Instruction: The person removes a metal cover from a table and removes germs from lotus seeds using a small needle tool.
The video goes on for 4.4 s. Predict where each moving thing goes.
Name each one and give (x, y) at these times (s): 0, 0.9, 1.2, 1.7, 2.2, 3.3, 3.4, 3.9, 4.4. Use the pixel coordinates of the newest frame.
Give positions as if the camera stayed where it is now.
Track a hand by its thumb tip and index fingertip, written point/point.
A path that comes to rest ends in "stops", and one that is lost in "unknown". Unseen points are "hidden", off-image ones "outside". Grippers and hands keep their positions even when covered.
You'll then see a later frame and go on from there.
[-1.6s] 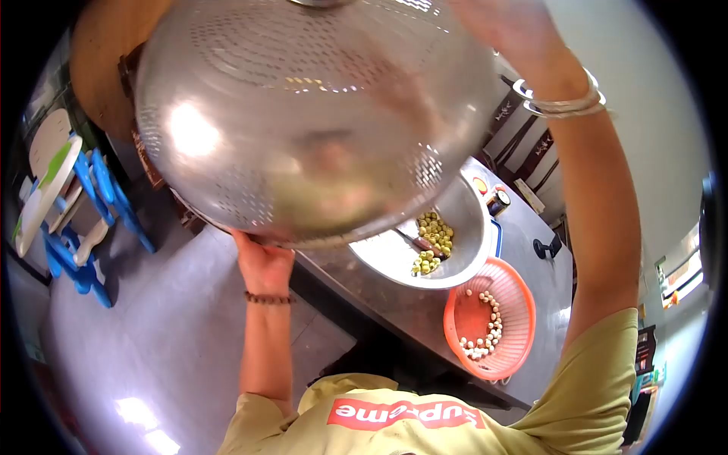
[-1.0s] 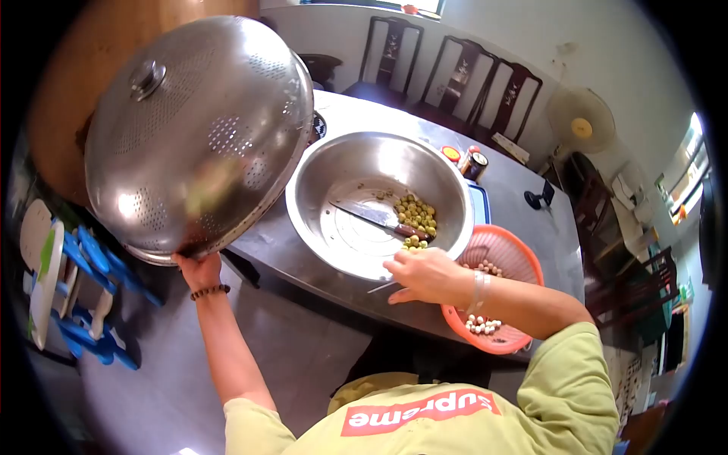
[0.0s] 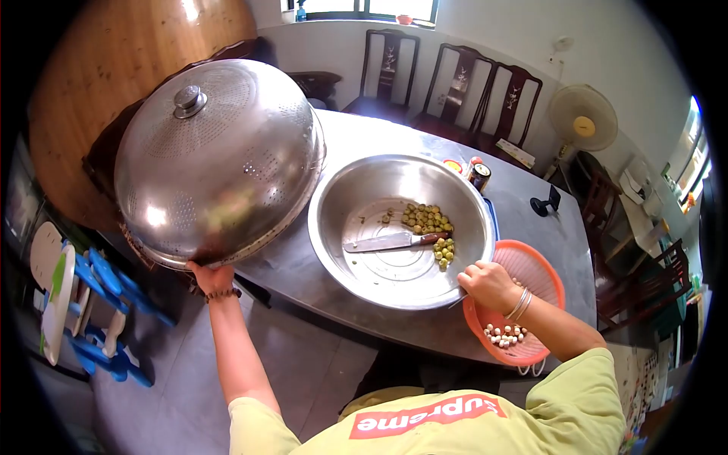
perforated metal dome cover: (218, 163) (260, 188) (264, 193) (272, 190) stops
large steel basin: (400, 231) (404, 233) (406, 234) (413, 236) (413, 236) (413, 236) (413, 235) (402, 255) (397, 262)
orange plastic colander: (515, 303) (515, 303) (515, 303) (515, 303) (515, 303) (520, 322) (521, 323) (527, 319) (526, 317)
wooden-handled needle tool: (457, 301) (471, 301) (479, 299) (547, 326) (562, 380) (540, 385) (541, 386) (557, 372) (557, 373)
left hand: (185, 262)/(199, 238) (235, 258)/(249, 242) (252, 260)/(263, 243) (334, 321)/(333, 314) (461, 389)/(459, 380) (459, 331)/(472, 309) (444, 321)/(455, 300) (405, 340)/(412, 329) (457, 393)/(457, 371)
right hand: (468, 283)/(470, 283) (477, 285)/(478, 284) (485, 284)/(484, 277) (546, 316)/(547, 305) (557, 372)/(563, 363) (537, 377)/(541, 371) (538, 376)/(542, 370) (557, 362)/(560, 357) (555, 364)/(564, 357)

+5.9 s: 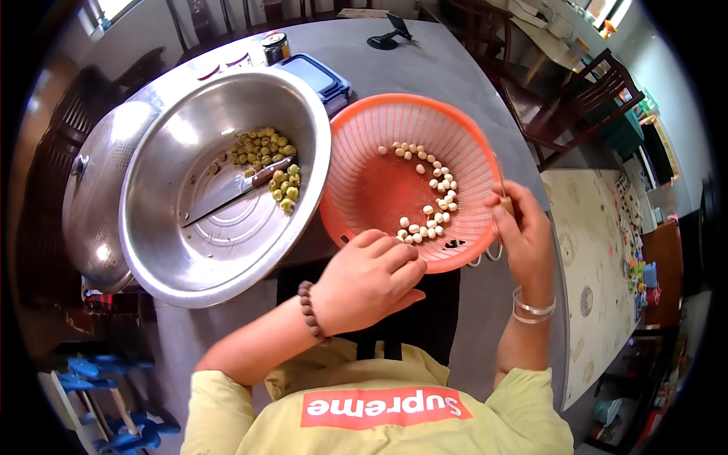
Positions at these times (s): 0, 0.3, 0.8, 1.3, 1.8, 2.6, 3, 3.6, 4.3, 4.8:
wooden-handled needle tool: (504, 198) (429, 147) (376, 141) (370, 84) (275, 114) (241, 135) (240, 142) stops
peeled white lotus seed: hidden hidden hidden hidden (239, 124) (218, 126) stops
left hand: (412, 291)/(420, 263) (299, 145)/(300, 131) (198, 114)/(209, 116) (207, 115)/(216, 116) (228, 128)/(244, 115) (212, 128)/(216, 119) (218, 131)/(221, 116) (205, 127)/(216, 119) stops
right hand: (500, 207)/(496, 188) (427, 156)/(431, 152) (380, 149)/(383, 145) (348, 103)/(350, 96) (241, 115)/(247, 105) (245, 137)/(235, 130) (244, 148)/(234, 133) stops

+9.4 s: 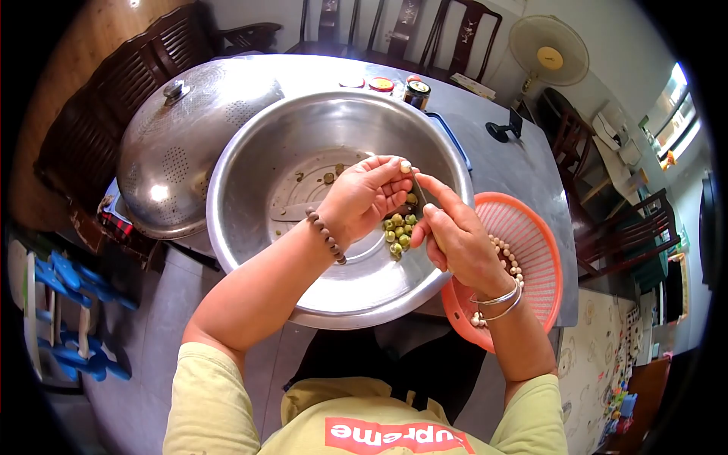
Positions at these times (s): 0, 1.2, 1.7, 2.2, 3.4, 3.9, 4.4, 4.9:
wooden-handled needle tool: hidden (421, 200) (423, 199) hidden (428, 201) (438, 205) (443, 208) (444, 207)
peeled white lotus seed: (405, 166) (406, 168) (412, 169) (409, 168) (421, 177) (429, 176) (440, 193) (436, 189)
left hand: (395, 160)/(404, 166) (395, 160)/(402, 158) (402, 162)/(410, 163) (401, 159)/(407, 166) (412, 169)/(414, 170) (417, 168)/(426, 163) (431, 189)/(440, 185) (412, 157)/(426, 165)

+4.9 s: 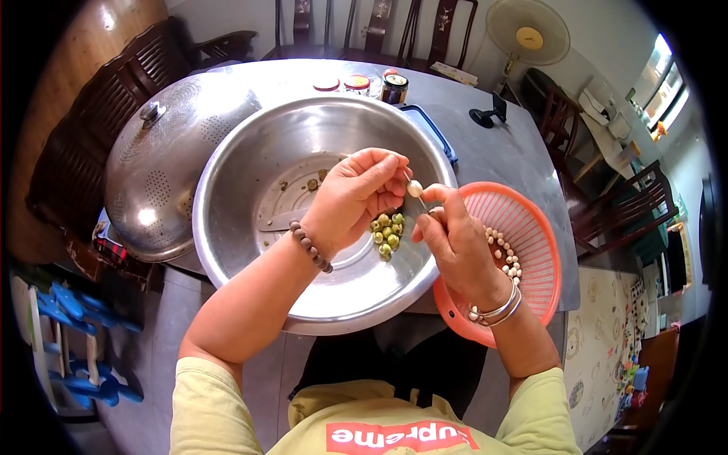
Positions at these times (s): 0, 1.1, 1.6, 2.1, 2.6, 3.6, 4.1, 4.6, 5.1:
peeled white lotus seed: (415, 189) (410, 180) (406, 179) (411, 179) (406, 178) (411, 173) (415, 181) (416, 183) (421, 188)
left hand: (386, 158)/(402, 164) (399, 177)/(409, 174) (396, 175)/(406, 174) (400, 174)/(413, 172) (397, 176)/(411, 171) (400, 171)/(413, 164) (409, 181)/(418, 173) (411, 182)/(418, 178) (415, 185)/(423, 179)
right hand: (422, 219)/(428, 196) (428, 226)/(422, 183) (431, 225)/(420, 179) (436, 230)/(420, 187) (428, 228)/(419, 180) (435, 225)/(425, 178) (429, 223)/(431, 180) (432, 223)/(431, 178) (449, 234)/(434, 187)

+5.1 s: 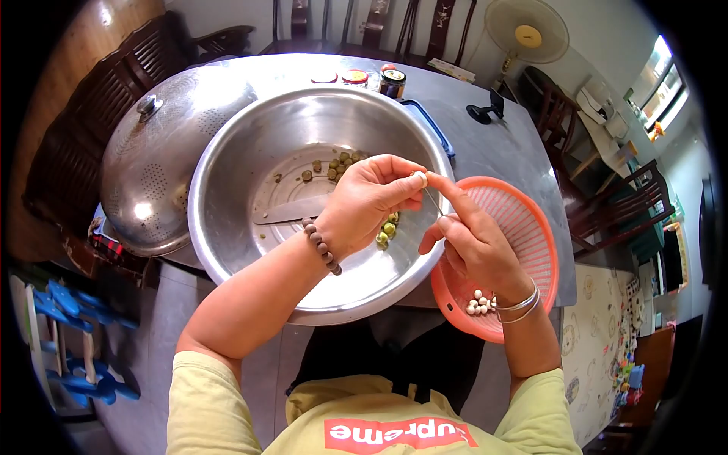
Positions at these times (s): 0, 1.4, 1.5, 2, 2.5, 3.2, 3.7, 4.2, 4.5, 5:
left hand: (414, 176)/(422, 171) (415, 186)/(421, 179) (415, 185)/(421, 178) (416, 188)/(422, 182) (394, 154)/(405, 168) (414, 172)/(419, 169) (421, 181)/(422, 175) (418, 179)/(420, 175) (419, 180)/(420, 178) (413, 172)/(419, 171)
right hand: (448, 226)/(433, 179) (439, 229)/(432, 184) (436, 228)/(431, 183) (429, 218)/(431, 178) (431, 218)/(427, 182) (445, 221)/(433, 174) (453, 228)/(434, 188) (442, 225)/(431, 181) stops

